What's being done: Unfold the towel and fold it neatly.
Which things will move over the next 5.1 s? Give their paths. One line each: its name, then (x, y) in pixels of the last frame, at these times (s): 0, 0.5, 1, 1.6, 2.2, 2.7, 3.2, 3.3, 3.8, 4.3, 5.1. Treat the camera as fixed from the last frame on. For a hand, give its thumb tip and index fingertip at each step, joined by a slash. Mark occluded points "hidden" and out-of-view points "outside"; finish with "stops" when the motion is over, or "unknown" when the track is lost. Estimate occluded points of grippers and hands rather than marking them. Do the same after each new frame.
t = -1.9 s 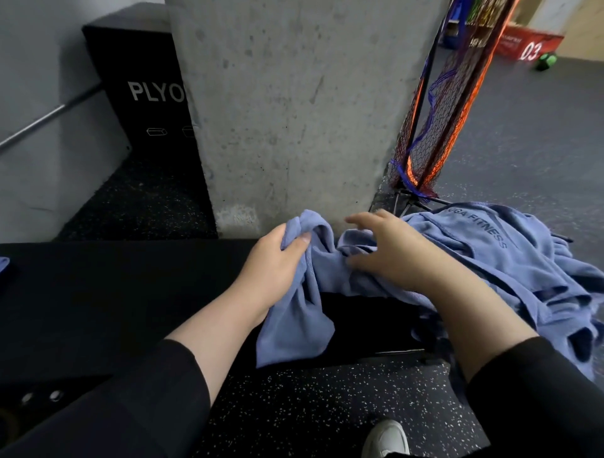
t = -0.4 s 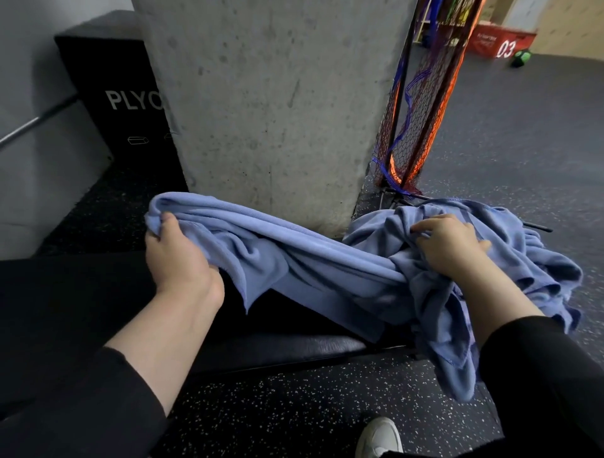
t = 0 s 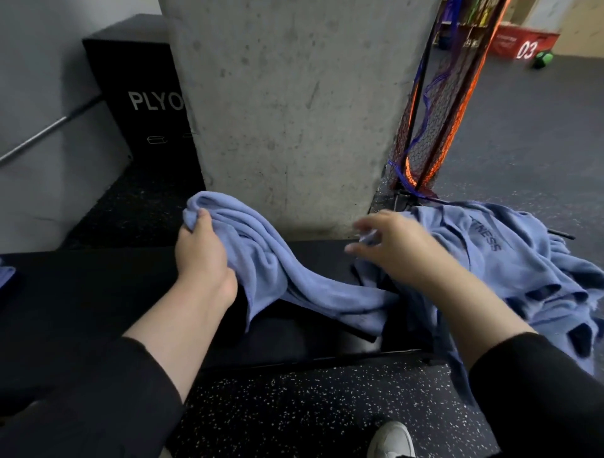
blue Yoga Fitness towel: (269, 266) (238, 256) (219, 293) (247, 277) (251, 254) (262, 294) (263, 299) (260, 295) (252, 280) (262, 275) (252, 275)
left hand: (201, 207)/(211, 210) (151, 196)/(167, 196) (203, 235)/(195, 266) (203, 281)/(192, 290) (153, 214)/(130, 199) (206, 267)/(198, 272) (188, 240)/(191, 250) (183, 230)/(189, 238) (178, 211)/(190, 224) (204, 247)/(214, 250) (167, 205)/(188, 208)
right hand: (346, 248)/(355, 230) (300, 235)/(307, 246) (205, 258)/(210, 226) (273, 215)/(265, 222) (285, 190)/(293, 176) (272, 283)/(277, 289) (280, 274)/(290, 278) (282, 254)/(287, 263) (278, 208)/(274, 214) (276, 196)/(259, 205) (274, 208)/(267, 203)

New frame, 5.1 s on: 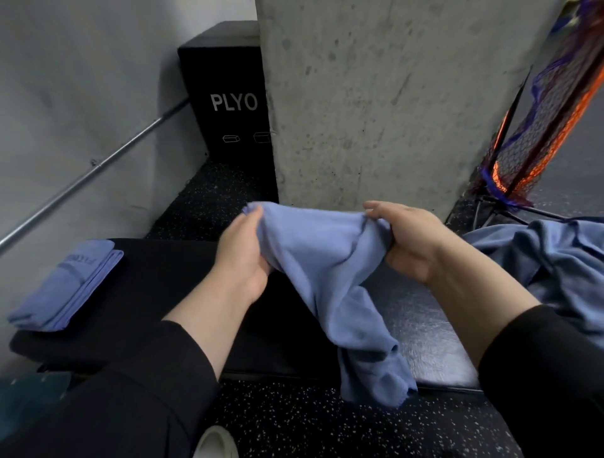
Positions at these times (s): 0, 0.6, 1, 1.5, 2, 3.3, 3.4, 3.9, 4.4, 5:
blue Yoga Fitness towel: (338, 283) (330, 293) (316, 270) (313, 283) (329, 277) (329, 298) (327, 296) (358, 252) (343, 285) (333, 277)
left hand: (259, 204)/(278, 208) (277, 231)/(289, 229) (273, 215)/(294, 220) (283, 234)/(291, 230) (265, 226)/(285, 237) (259, 253)/(273, 259) (256, 250)/(269, 249) (282, 224)/(291, 211) (269, 250)/(276, 248) (262, 234)/(268, 236)
right hand: (366, 213)/(358, 207) (378, 209)/(369, 209) (395, 196)/(394, 195) (326, 241)/(331, 262) (385, 205)/(367, 213) (392, 254)/(380, 258) (392, 257)/(380, 259) (424, 225)/(407, 217) (391, 251)/(375, 251) (395, 254)/(382, 258)

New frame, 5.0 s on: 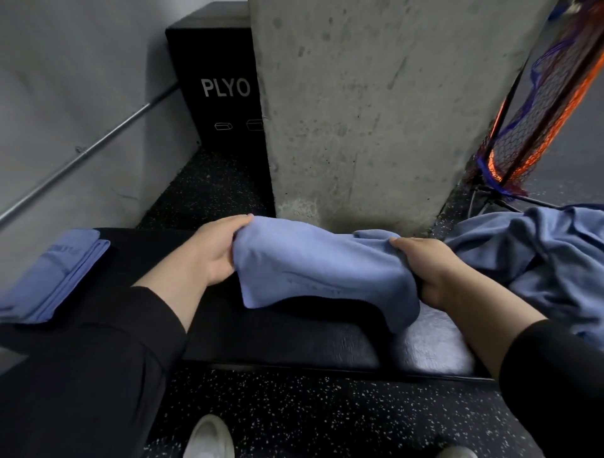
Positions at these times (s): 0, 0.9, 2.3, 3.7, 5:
blue Yoga Fitness towel: (326, 266) (320, 291) (318, 283) (316, 331) (319, 322)
left hand: (253, 222)/(259, 224) (250, 288)/(253, 262) (278, 323)/(271, 321) (213, 358)/(219, 365) (234, 305)/(243, 317)
right hand: (389, 242)/(376, 246) (392, 288)/(396, 279) (382, 303)/(377, 297) (398, 360)/(411, 377) (387, 305)/(402, 324)

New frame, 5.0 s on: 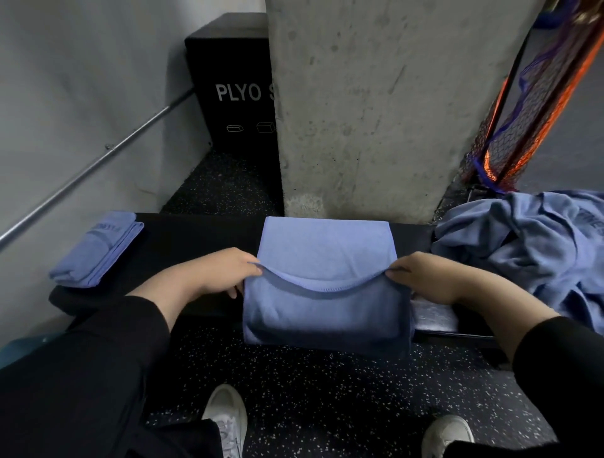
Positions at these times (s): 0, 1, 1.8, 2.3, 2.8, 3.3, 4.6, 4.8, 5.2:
blue Yoga Fitness towel: (327, 285) (327, 293) (329, 287) (325, 283) (326, 295) (325, 287) (321, 284) (320, 280) (324, 257)
left hand: (256, 271)/(263, 282) (269, 246)/(256, 261) (269, 252)/(267, 263) (272, 232)/(265, 249) (267, 240)/(257, 257) (262, 228)/(256, 239) (259, 220)/(255, 230) (253, 214)/(250, 225) (232, 183)/(226, 195)
right hand: (385, 270)/(398, 287) (377, 257)/(384, 271) (378, 248)/(379, 256) (374, 232)/(381, 252) (376, 241)/(383, 258) (378, 225)/(384, 240) (384, 241)/(379, 238) (385, 224)/(381, 224) (424, 179)/(421, 183)

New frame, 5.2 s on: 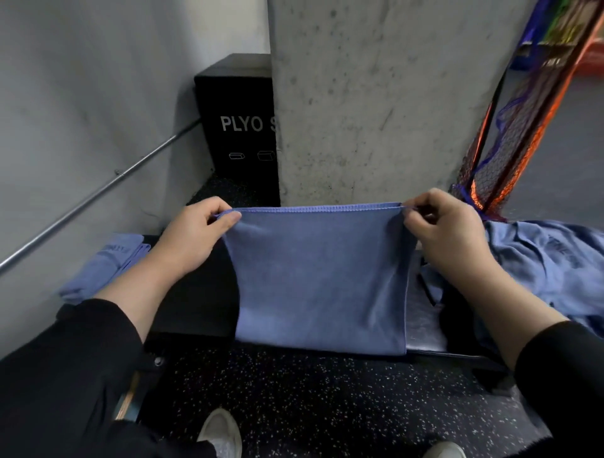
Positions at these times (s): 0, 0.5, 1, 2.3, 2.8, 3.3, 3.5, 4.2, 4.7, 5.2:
blue Yoga Fitness towel: (321, 279) (345, 239) (334, 278) (323, 281) (323, 278) (319, 280) (324, 303) (322, 291) stops
left hand: (240, 211)/(234, 221) (219, 149)/(221, 166) (241, 165)/(240, 182) (331, 328)/(317, 324) (285, 302)/(291, 303) (253, 300)/(243, 307) (251, 309)/(243, 317) (254, 260)/(248, 271) (290, 277)/(288, 273) (307, 313)/(314, 299)
right hand: (408, 210)/(405, 213) (483, 146)/(471, 149) (429, 160)/(420, 164) (354, 322)/(358, 325) (368, 323)/(363, 314) (390, 317)/(390, 318) (394, 316)/(405, 324) (380, 261)/(388, 270) (349, 275)/(349, 270) (353, 284)/(351, 276)

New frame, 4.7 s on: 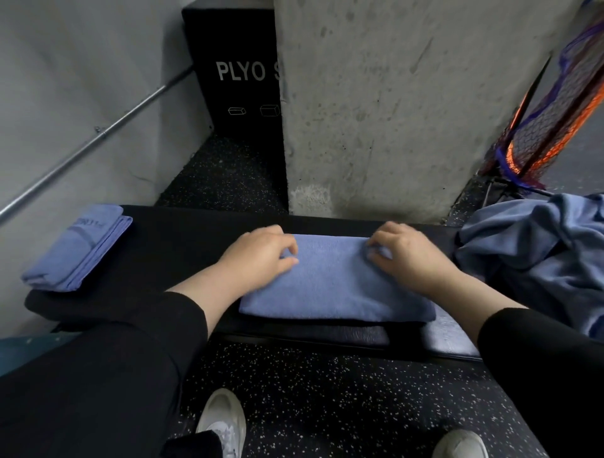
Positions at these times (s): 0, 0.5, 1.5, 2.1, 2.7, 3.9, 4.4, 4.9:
blue Yoga Fitness towel: (335, 279) (337, 275) (327, 273) (323, 270) (321, 268) (327, 288) (325, 281) (325, 282)
left hand: (296, 260)/(294, 255) (317, 305)/(325, 287) (307, 275)/(304, 248) (307, 321)/(313, 274) (309, 322)/(316, 293) (281, 277)/(286, 284) (286, 261)/(285, 261) (306, 266)/(311, 242)
right hand: (369, 258)/(368, 251) (373, 269)/(370, 259) (368, 311)/(363, 305) (367, 329)/(358, 313) (362, 329)/(359, 312) (364, 295)/(371, 302) (365, 253)/(382, 270) (344, 256)/(347, 248)

